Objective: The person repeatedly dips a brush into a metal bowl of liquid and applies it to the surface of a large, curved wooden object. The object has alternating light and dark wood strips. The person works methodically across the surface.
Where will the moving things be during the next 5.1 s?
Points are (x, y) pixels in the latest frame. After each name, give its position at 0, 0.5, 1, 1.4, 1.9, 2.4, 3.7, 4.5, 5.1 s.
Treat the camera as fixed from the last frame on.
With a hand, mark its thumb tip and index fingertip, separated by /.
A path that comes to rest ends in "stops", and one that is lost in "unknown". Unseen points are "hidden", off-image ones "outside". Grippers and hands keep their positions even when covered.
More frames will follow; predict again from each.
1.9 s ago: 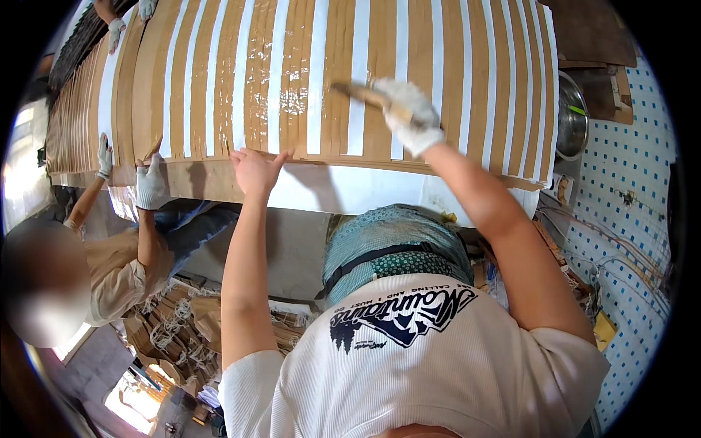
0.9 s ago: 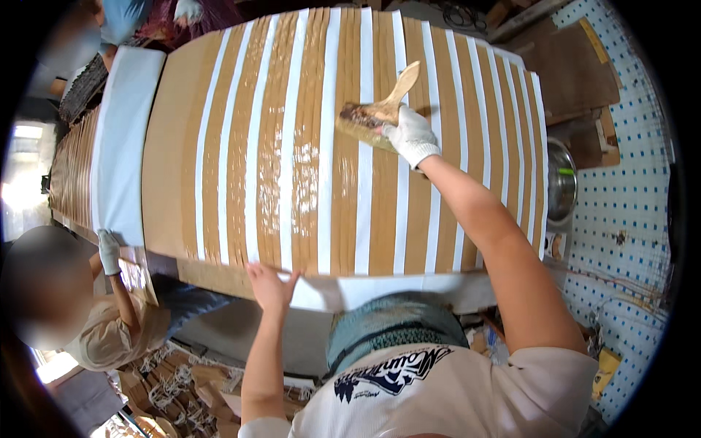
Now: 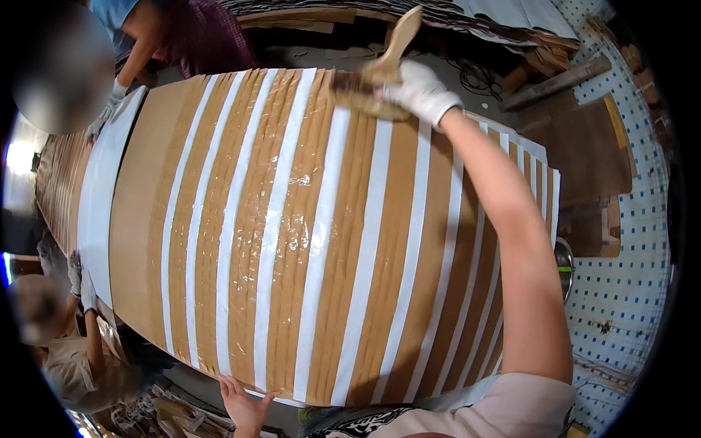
wide wooden-handled brush: (376, 79) (330, 82) (311, 60) (230, 75) (412, 105) (382, 88) (320, 126) (225, 317) (288, 398)
left hand: (276, 398)/(225, 376) (281, 401)/(229, 381) (277, 396)/(235, 379) (282, 396)/(237, 379) (278, 393)/(228, 373) (283, 394)/(232, 377) (287, 391)/(237, 374) (238, 383)/(218, 368) (249, 369)/(218, 353)
right hand: (381, 88)/(392, 71) (334, 92)/(337, 70) (315, 72)/(329, 53) (232, 68)/(248, 69) (414, 105)/(420, 104) (372, 95)/(382, 98) (321, 155)/(357, 140) (248, 326)/(234, 316) (311, 395)/(289, 392)

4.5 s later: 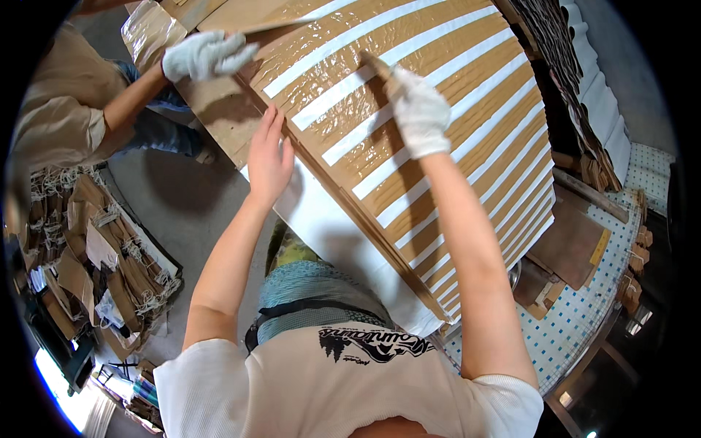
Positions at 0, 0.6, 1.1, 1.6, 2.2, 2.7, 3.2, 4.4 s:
wide wooden-handled brush: (383, 72) (360, 182) (399, 192) (394, 229) (501, 72) (487, 41) (521, 60) (471, 157)
left hand: (285, 147)/(285, 116) (305, 143)/(281, 109) (315, 161)/(274, 113) (304, 161)/(269, 121) (303, 172)/(272, 126) (291, 174)/(264, 127) (295, 174)/(264, 131) (296, 154)/(264, 126)
right hand: (399, 93)/(393, 78) (387, 190)/(377, 172) (414, 206)/(414, 190) (414, 230)/(414, 212) (502, 66)/(493, 91) (486, 37)/(485, 62) (514, 68)/(507, 81) (461, 170)/(458, 174)

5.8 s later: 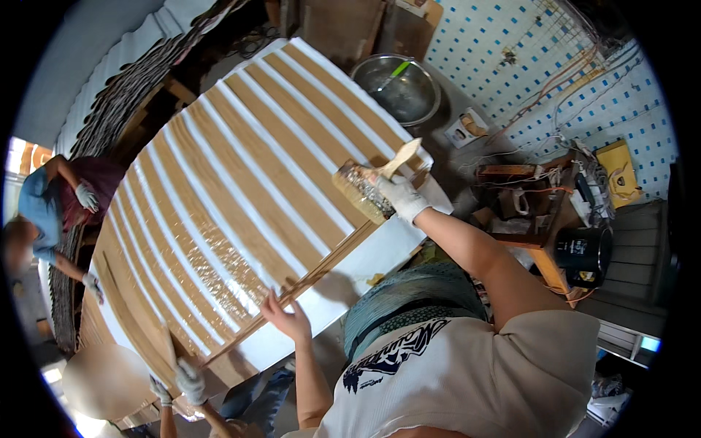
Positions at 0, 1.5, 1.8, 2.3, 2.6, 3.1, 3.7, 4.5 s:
wide wooden-handled brush: (372, 183) (417, 96) (391, 88) (239, 200) (202, 204) (172, 190) (164, 129) (170, 115)
left hand: (290, 299)/(271, 289) (352, 243)/(329, 224) (347, 237)/(316, 232) (284, 296)/(250, 316) (291, 303)/(256, 324) (295, 312)/(259, 329) stops
right hand: (371, 177)/(374, 176) (421, 90)/(418, 96) (396, 78)/(391, 85) (245, 205)/(238, 200) (210, 205)/(214, 204) (175, 191)/(189, 189) (167, 135)/(173, 128) (174, 118)/(170, 116)

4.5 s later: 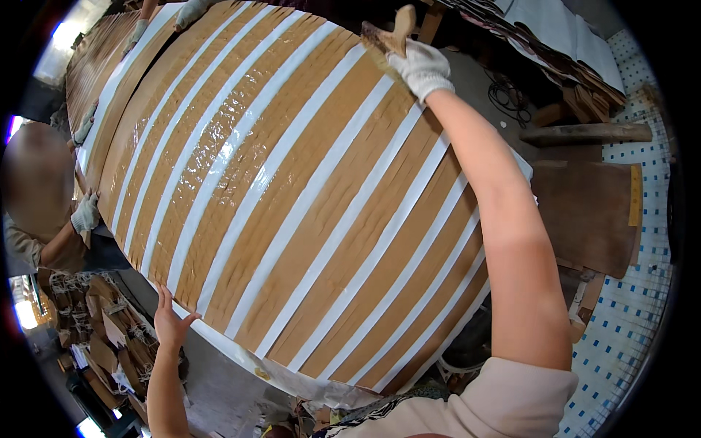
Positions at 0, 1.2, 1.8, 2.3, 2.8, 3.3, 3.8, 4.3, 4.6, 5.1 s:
wide wooden-handled brush: (391, 45) (329, 52) (273, 179) (237, 254) (304, 242) (357, 183) (376, 123) (402, 77) (386, 134) (415, 97)
left hand: (197, 319)/(162, 283) (200, 317)/(165, 283) (203, 307)/(170, 270) (173, 265)/(174, 251) (204, 302)/(170, 263) (199, 307)/(164, 276) (190, 313)/(159, 284) (185, 316)/(156, 285) (186, 323)/(155, 293) (189, 319)/(158, 287)
right hand: (388, 55)/(391, 44) (330, 71)/(339, 65) (266, 203)/(286, 191) (244, 276)/(250, 263) (294, 266)/(310, 250) (342, 203)/(366, 190) (359, 140)/(381, 157) (398, 96)/(399, 97) (401, 145)/(408, 140) (416, 112)/(426, 100)

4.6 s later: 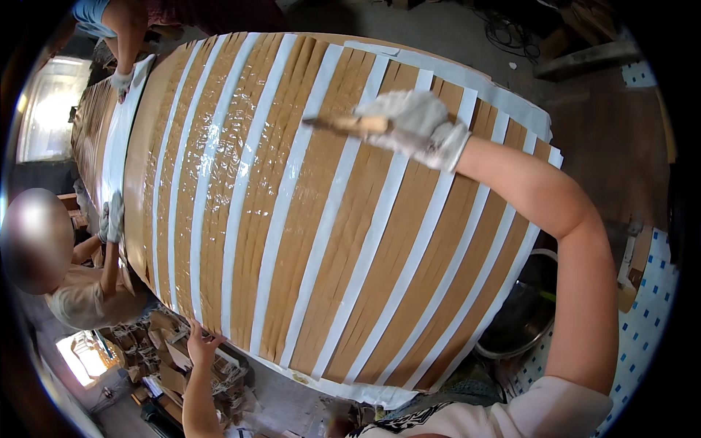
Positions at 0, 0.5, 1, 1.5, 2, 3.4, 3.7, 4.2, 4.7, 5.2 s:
wide wooden-handled brush: (350, 125) (374, 71) (360, 9) (316, 63) (210, 53) (341, 302) (165, 195) (259, 284) (206, 292) (327, 364)
left hand: (223, 338)/(194, 317) (225, 335)/(194, 311) (231, 334)/(196, 307) (232, 336)/(195, 310) (233, 332)/(195, 305) (238, 320)/(201, 299) (239, 324)/(200, 296) (219, 318)/(201, 294) stops
right hand: (370, 132)/(380, 123) (378, 88)/(390, 68) (353, 28)/(371, 9) (311, 61)/(308, 60) (211, 60)/(212, 40) (342, 295)/(330, 290) (170, 194)/(170, 186) (259, 279)/(246, 275) (208, 289)/(195, 287) (327, 367)/(324, 357)

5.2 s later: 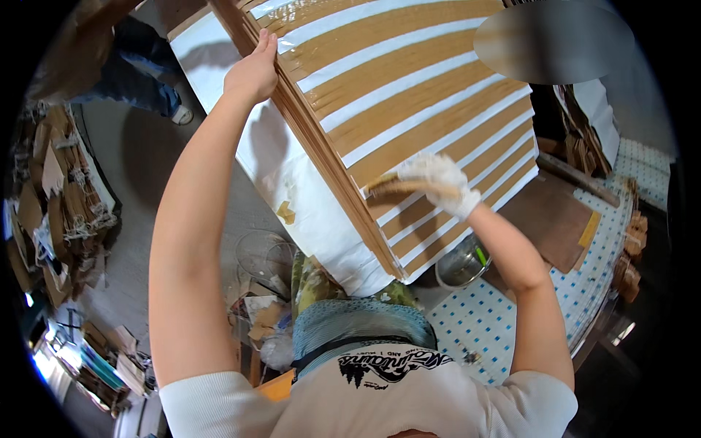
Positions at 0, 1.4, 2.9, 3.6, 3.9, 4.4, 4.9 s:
wide wooden-handled brush: (403, 186) (449, 255) (412, 158) (491, 89) (529, 69) (529, 77) (448, 118)
left hand: (260, 71)/(272, 35) (286, 145)/(276, 111) (341, 175)/(317, 128) (322, 192)/(304, 143) (322, 189)/(300, 140) (321, 194)/(301, 144) (328, 187)/(302, 140)
right hand: (407, 188)/(400, 179) (450, 257)/(449, 256) (419, 166)/(427, 147) (492, 93)/(484, 105) (526, 79)/(522, 79) (525, 84)/(528, 81) (462, 125)/(465, 113)

